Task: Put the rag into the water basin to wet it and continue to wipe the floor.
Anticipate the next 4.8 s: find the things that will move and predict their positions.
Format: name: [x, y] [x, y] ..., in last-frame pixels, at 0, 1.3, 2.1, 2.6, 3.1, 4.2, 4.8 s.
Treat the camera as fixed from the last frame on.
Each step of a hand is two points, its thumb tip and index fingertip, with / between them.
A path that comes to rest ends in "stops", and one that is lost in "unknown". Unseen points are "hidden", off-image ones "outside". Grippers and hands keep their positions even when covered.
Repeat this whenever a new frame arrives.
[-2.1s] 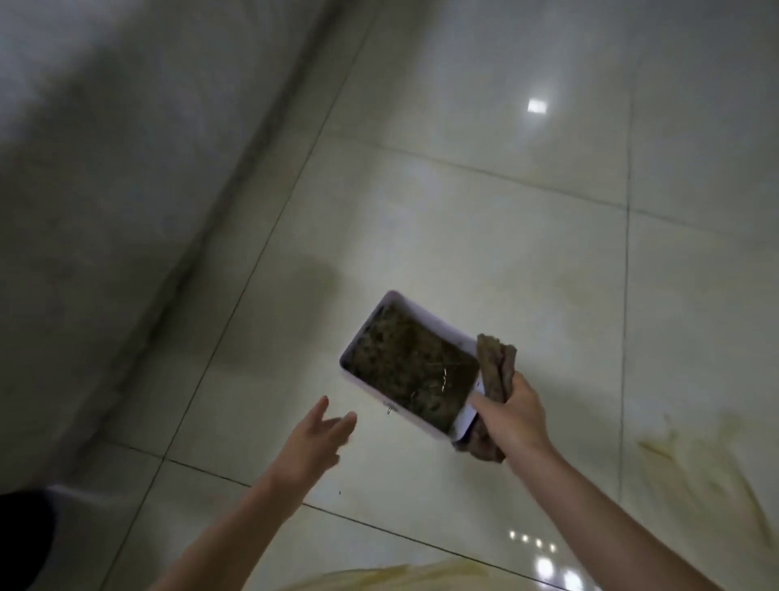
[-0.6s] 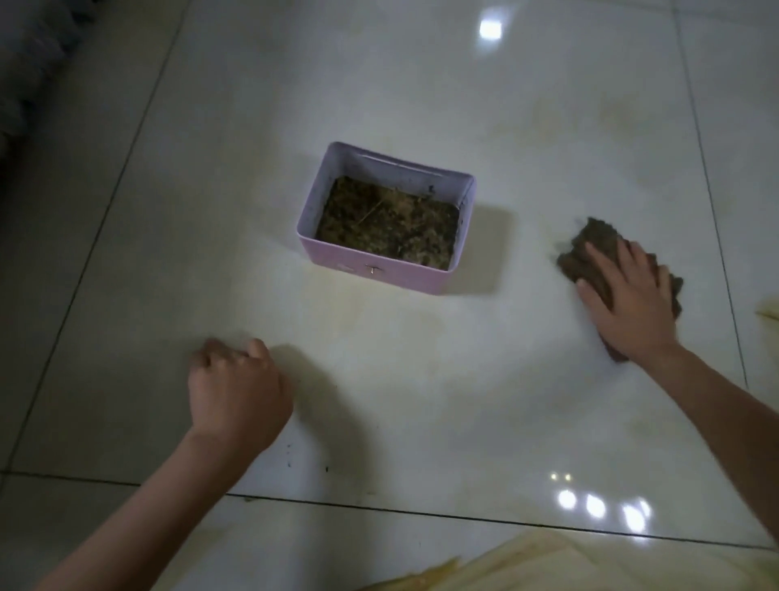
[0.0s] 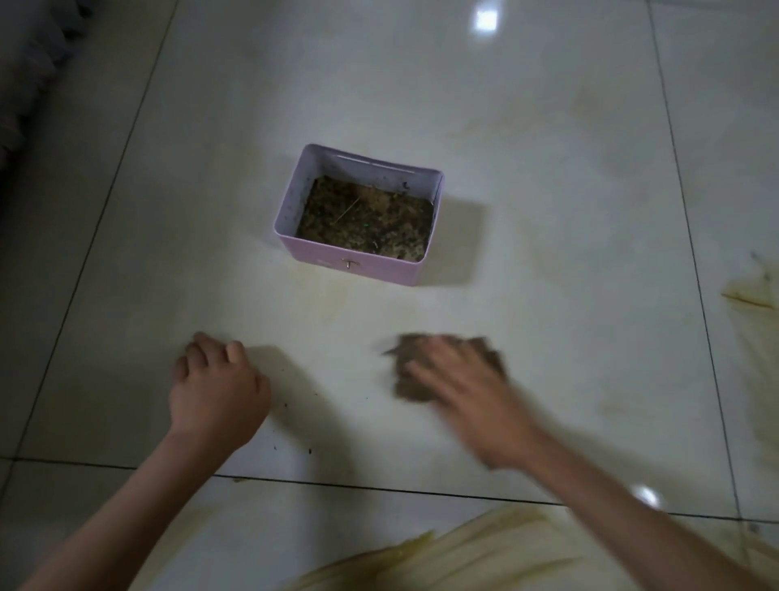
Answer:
brown rag: [444, 367] [276, 470] [337, 453] [232, 453] [233, 519] [363, 126] [360, 86]
left hand: [248, 364]/[220, 350] [146, 458]/[165, 396] [122, 458]/[150, 413] [103, 462]/[123, 422] [97, 474]/[123, 431] [364, 133]/[361, 108] [300, 154]/[293, 137]
right hand: [437, 393]/[422, 362] [252, 464]/[236, 444] [323, 495]/[314, 414] [239, 504]/[207, 455] [240, 514]/[227, 495] [354, 79]/[380, 65] [402, 44]/outside

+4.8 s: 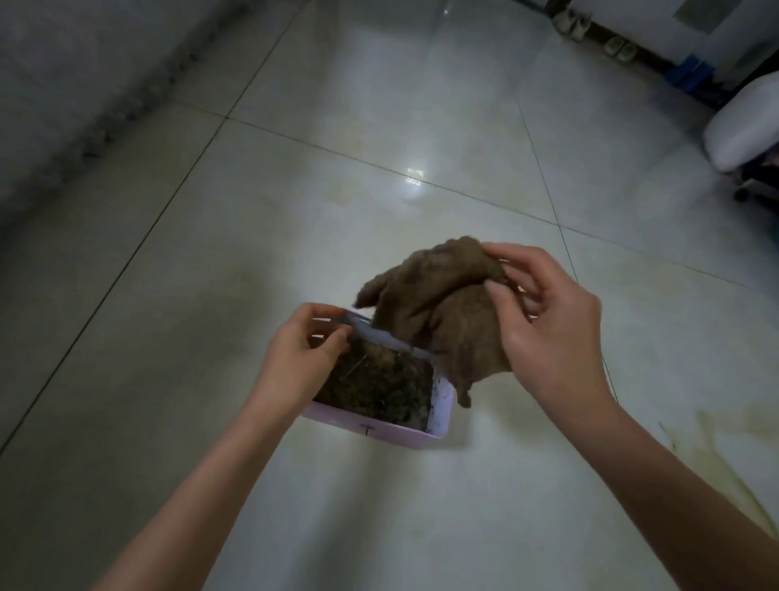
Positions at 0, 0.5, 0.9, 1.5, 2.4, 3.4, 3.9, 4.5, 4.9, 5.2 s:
brown rag: [444, 311] [441, 353] [458, 447] outside [200, 580] [141, 493] [108, 580] outside outside outside
left hand: [343, 326]/[344, 315] [345, 344]/[347, 317] [438, 435]/[422, 391] [265, 582]/[280, 531] outside outside outside outside outside outside
right hand: [481, 288]/[467, 256] [472, 316]/[452, 295] [491, 373]/[481, 353] outside/[440, 527] outside/[162, 554] [130, 504]/[112, 473] outside/[99, 587] outside outside outside

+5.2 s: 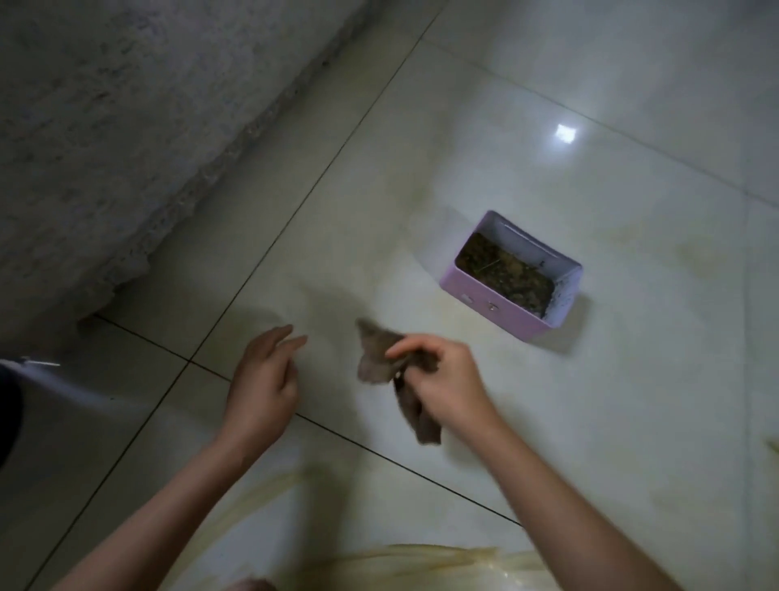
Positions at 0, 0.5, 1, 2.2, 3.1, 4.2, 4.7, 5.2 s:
purple rectangular basin: [510, 275] [510, 275] [512, 273] [449, 277] [398, 268] stops
brown rag: [402, 373] [570, 243] [613, 279] [610, 355] [503, 321] [517, 359] [561, 372] [569, 404]
left hand: [281, 366]/[300, 342] [449, 267]/[459, 244] [474, 253]/[461, 238] [385, 265]/[391, 278] [348, 278]/[325, 259] [446, 382]/[446, 363] [421, 393]/[437, 364] [398, 437]/[414, 391]
right hand: [416, 375]/[385, 360] [572, 225]/[587, 197] [615, 250]/[627, 231] [597, 363]/[607, 340] [508, 340]/[483, 328] [510, 376]/[491, 361] [551, 386]/[537, 360] [560, 414]/[553, 389]

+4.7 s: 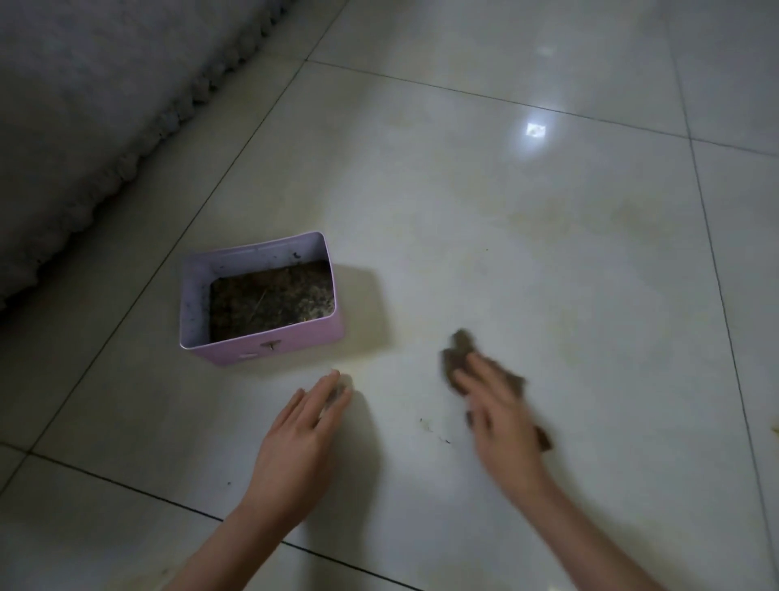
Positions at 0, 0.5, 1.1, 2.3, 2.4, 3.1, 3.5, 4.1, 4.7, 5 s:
brown rag: [489, 385] [497, 426] [432, 448] [285, 254] [262, 230] [182, 212] [167, 224] [177, 231] [507, 479] [720, 483]
left hand: [303, 445]/[334, 403] [282, 506]/[307, 441] [310, 476]/[314, 434] [239, 274]/[247, 273] [232, 238]/[245, 249] [157, 184]/[154, 204] [143, 196]/[144, 197] [142, 172]/[143, 184] [539, 473]/[560, 407] [437, 436]/[458, 429]
right hand: [480, 405]/[460, 376] [488, 440]/[476, 410] [439, 479]/[393, 405] [275, 265]/[276, 244] [252, 247]/[259, 225] [192, 174]/[208, 177] [186, 186]/[207, 196] [219, 214]/[225, 222] [575, 397]/[513, 420] [716, 508]/[719, 464]

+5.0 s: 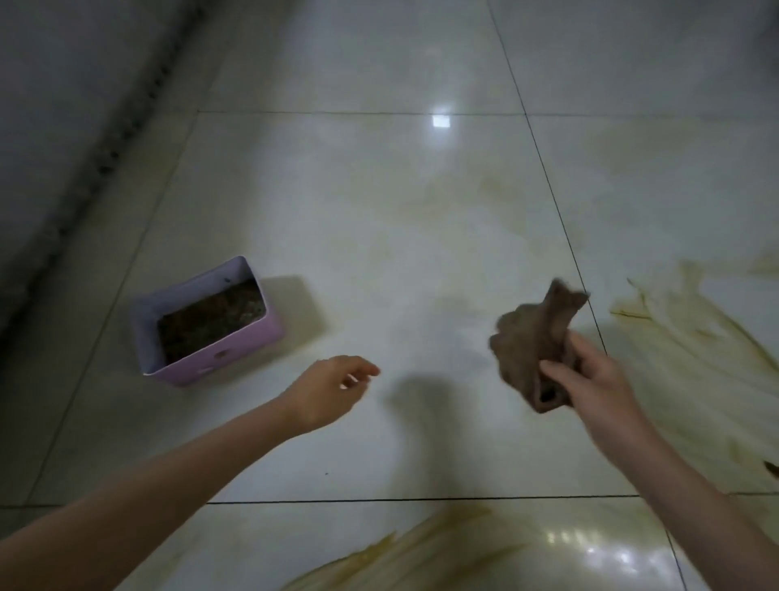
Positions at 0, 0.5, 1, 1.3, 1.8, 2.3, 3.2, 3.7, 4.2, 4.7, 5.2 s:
brown rag: [538, 346] [553, 327] [436, 292] [488, 382] [343, 398] [552, 399] [306, 432] [368, 449] [248, 458] [206, 496] [123, 369]
left hand: [364, 380]/[380, 372] [385, 368]/[356, 344] [387, 372]/[357, 339] [376, 365]/[350, 330] [303, 424]/[298, 382] [275, 471]/[280, 438] [190, 497]/[188, 456] [160, 502]/[174, 463] [127, 514]/[156, 475] [109, 489]/[130, 456] [101, 407]/[120, 385]
right hand: [542, 363]/[532, 334] [527, 350]/[534, 330] [436, 314]/[431, 296] [503, 387]/[489, 384] [356, 431]/[335, 414] [536, 430]/[527, 405] [299, 476]/[288, 421] [367, 485]/[350, 415] [241, 521]/[235, 429] [217, 522]/[198, 501] [117, 376]/[115, 347]

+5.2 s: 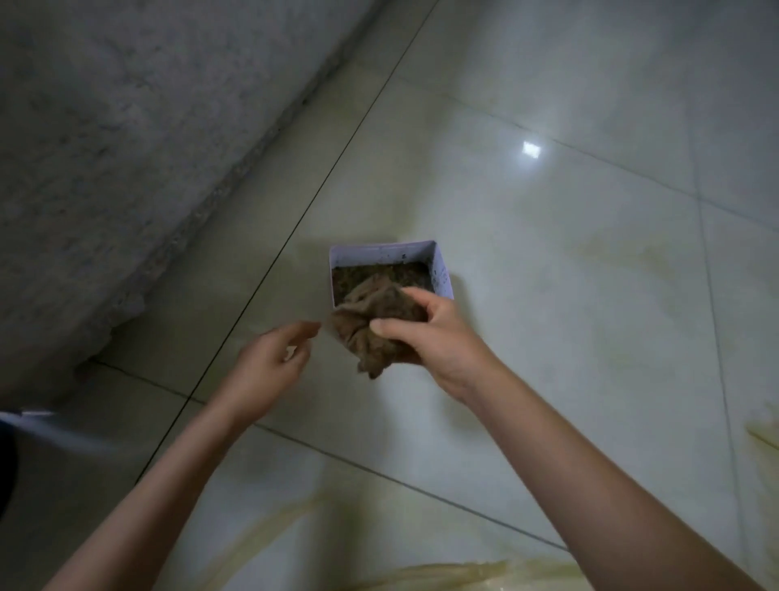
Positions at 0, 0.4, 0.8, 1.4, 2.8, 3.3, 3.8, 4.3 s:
purple rectangular basin: [389, 273] [389, 273] [389, 273] [389, 273] [499, 281] outside outside outside
brown rag: [375, 324] [392, 249] [407, 212] [443, 147] outside hidden hidden outside
left hand: [306, 341]/[320, 326] [371, 226]/[377, 230] [361, 201]/[364, 207] [337, 222]/[342, 226] [446, 282]/[439, 262] outside outside outside
right hand: [368, 329]/[373, 301] [395, 238]/[390, 227] [426, 162]/[440, 180] [468, 48]/[457, 57] outside unknown

